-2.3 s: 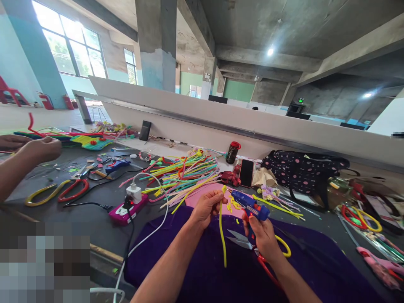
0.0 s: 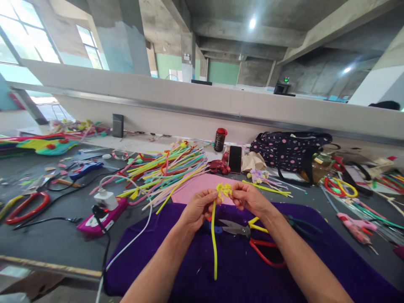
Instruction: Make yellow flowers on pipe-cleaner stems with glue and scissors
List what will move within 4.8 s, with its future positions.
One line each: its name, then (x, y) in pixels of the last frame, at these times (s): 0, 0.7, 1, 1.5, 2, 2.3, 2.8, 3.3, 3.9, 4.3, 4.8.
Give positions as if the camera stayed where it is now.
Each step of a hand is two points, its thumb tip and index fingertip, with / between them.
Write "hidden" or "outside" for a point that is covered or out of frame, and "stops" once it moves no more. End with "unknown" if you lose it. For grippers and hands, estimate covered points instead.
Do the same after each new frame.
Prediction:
yellow pipe-cleaner flower stem: (213, 232) (217, 233) (210, 235) (204, 239) (203, 240) (202, 240) (193, 233) (195, 231) (205, 228) stops
small yellow pipe-cleaner petal: (229, 191) (227, 191) (228, 189) (224, 190) (223, 190) (223, 191) (222, 191) (220, 194) (219, 187) stops
right hand: (232, 193)/(234, 195) (231, 189)/(231, 189) (232, 188)/(233, 191) (228, 191)/(227, 192) (228, 192)/(225, 192) (226, 192)/(225, 192) (226, 190)/(226, 191) (234, 182)/(233, 180) (223, 190)/(223, 191) (223, 190)/(223, 192) (223, 190)/(222, 194)

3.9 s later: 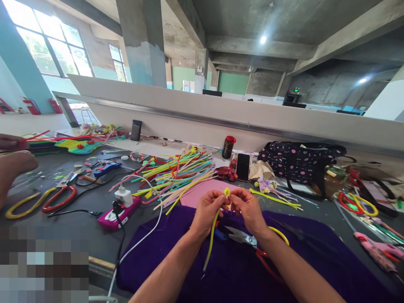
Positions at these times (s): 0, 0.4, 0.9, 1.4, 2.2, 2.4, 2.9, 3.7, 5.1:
yellow pipe-cleaner flower stem: (213, 231) (214, 231) (215, 232) (207, 221) (202, 228) (202, 228) (201, 229) (204, 234) (227, 232)
small yellow pipe-cleaner petal: (227, 192) (229, 193) (228, 193) (218, 185) (219, 186) (219, 186) (221, 188) (222, 190) hidden
left hand: (225, 197)/(225, 199) (227, 199)/(226, 199) (227, 199)/(227, 200) (218, 191)/(218, 193) (217, 193)/(218, 196) (218, 193)/(218, 196) (220, 194)/(220, 200) (221, 196)/(219, 194) (223, 197)/(226, 196)
right hand: (231, 196)/(231, 197) (231, 196)/(231, 197) (231, 195)/(230, 200) (240, 188)/(234, 194) (229, 205)/(234, 206) (228, 207)/(233, 209) (227, 208)/(228, 200) (228, 201)/(230, 206) (224, 205)/(226, 210)

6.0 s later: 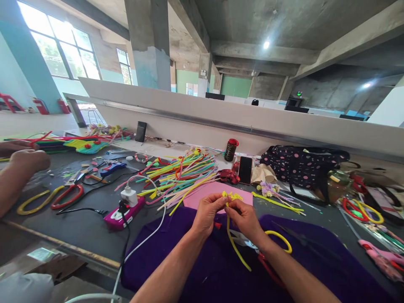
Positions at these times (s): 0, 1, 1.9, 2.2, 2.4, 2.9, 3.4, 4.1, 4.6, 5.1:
yellow pipe-cleaner flower stem: (229, 233) (228, 234) (230, 231) (230, 231) (230, 232) (221, 228) (224, 230) (225, 231) (226, 233) (225, 239)
scissors with one red and one yellow handle: (258, 247) (258, 247) (258, 247) (258, 247) (258, 247) (258, 247) (262, 243) (261, 243) (264, 242) (291, 233)
left hand: (227, 201)/(230, 199) (228, 201)/(230, 200) (229, 201)/(233, 200) (228, 202)/(229, 205) (229, 202)/(228, 206) (225, 197)/(228, 203) (229, 200)/(231, 206) (230, 201)/(232, 208) (231, 202)/(233, 209) (226, 200)/(229, 206)
right hand: (227, 210)/(228, 214) (227, 209)/(228, 213) (230, 207)/(228, 213) (229, 209)/(229, 216) (227, 209)/(227, 216) (249, 196)/(248, 193) (275, 232)/(270, 232) (277, 237)/(268, 234) (278, 238)/(273, 239) (297, 244)/(290, 209)

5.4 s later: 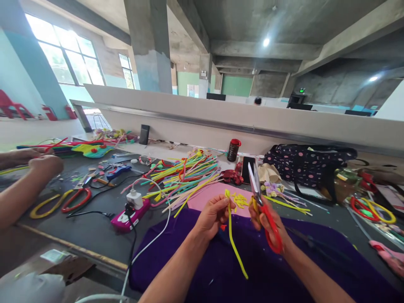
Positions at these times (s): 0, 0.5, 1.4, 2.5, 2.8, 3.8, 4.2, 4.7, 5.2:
yellow pipe-cleaner flower stem: (230, 236) (242, 235) (243, 237) (243, 234) (241, 232) (244, 249) (241, 235) stops
scissors with one red and one yellow handle: (261, 205) (246, 218) (246, 218) (247, 217) (248, 216) (261, 213) (256, 216) (249, 218) (251, 218)
left hand: (230, 200)/(231, 205) (235, 203)/(234, 206) (236, 205)/(236, 207) (235, 202)/(233, 205) (233, 200)/(233, 203) (248, 214)/(249, 215) (235, 203)/(238, 204) stops
right hand: (261, 212)/(254, 195) (245, 226)/(245, 206) (242, 227)/(245, 205) (244, 223)/(244, 206) (243, 225)/(245, 206) (247, 216)/(249, 204) (246, 218)/(250, 199) (242, 225)/(246, 203) (244, 225)/(247, 203)

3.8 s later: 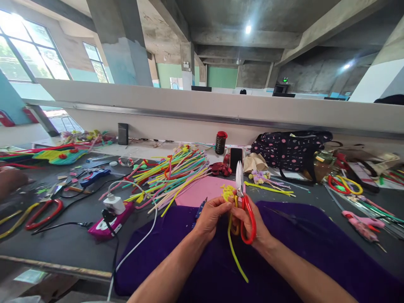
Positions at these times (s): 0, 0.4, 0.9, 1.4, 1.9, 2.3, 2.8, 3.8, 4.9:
yellow pipe-cleaner flower stem: (230, 239) (227, 226) (225, 230) (227, 229) (225, 230) (225, 230) (225, 230) (220, 229) (216, 232)
scissors with one red and one yellow handle: (244, 202) (240, 206) (234, 209) (236, 209) (233, 210) (233, 210) (233, 209) (236, 209) (233, 209)
left hand: (233, 205)/(234, 205) (220, 195)/(224, 196) (222, 196)/(225, 200) (220, 196)/(224, 199) (223, 198)/(225, 202) (222, 197)/(224, 201) (222, 196)/(224, 200) (220, 197)/(221, 201) (220, 199)/(219, 200)
right hand: (232, 207)/(234, 195) (232, 209)/(236, 190) (229, 216)/(231, 194) stops

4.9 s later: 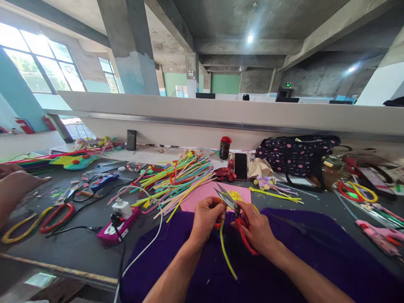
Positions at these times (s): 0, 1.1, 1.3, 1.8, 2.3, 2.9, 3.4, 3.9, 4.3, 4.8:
scissors with one red and one yellow handle: (239, 215) (266, 242) (262, 242) stops
left hand: (226, 205)/(224, 206) (230, 208)/(229, 215) (230, 209)/(228, 216) (231, 210)/(231, 213) (232, 210)/(234, 213) (231, 208)/(231, 214) (234, 211)/(231, 219) (230, 207)/(231, 214) (219, 200)/(224, 205) (223, 204)/(225, 207)
right hand: (235, 223)/(236, 204) (276, 243)/(265, 230) (251, 208)/(248, 207) (236, 206)/(235, 203) (237, 206)/(236, 208) (240, 205)/(233, 204) (241, 211)/(232, 200) (246, 206)/(240, 194) (239, 210)/(239, 215) (236, 207)/(231, 204)

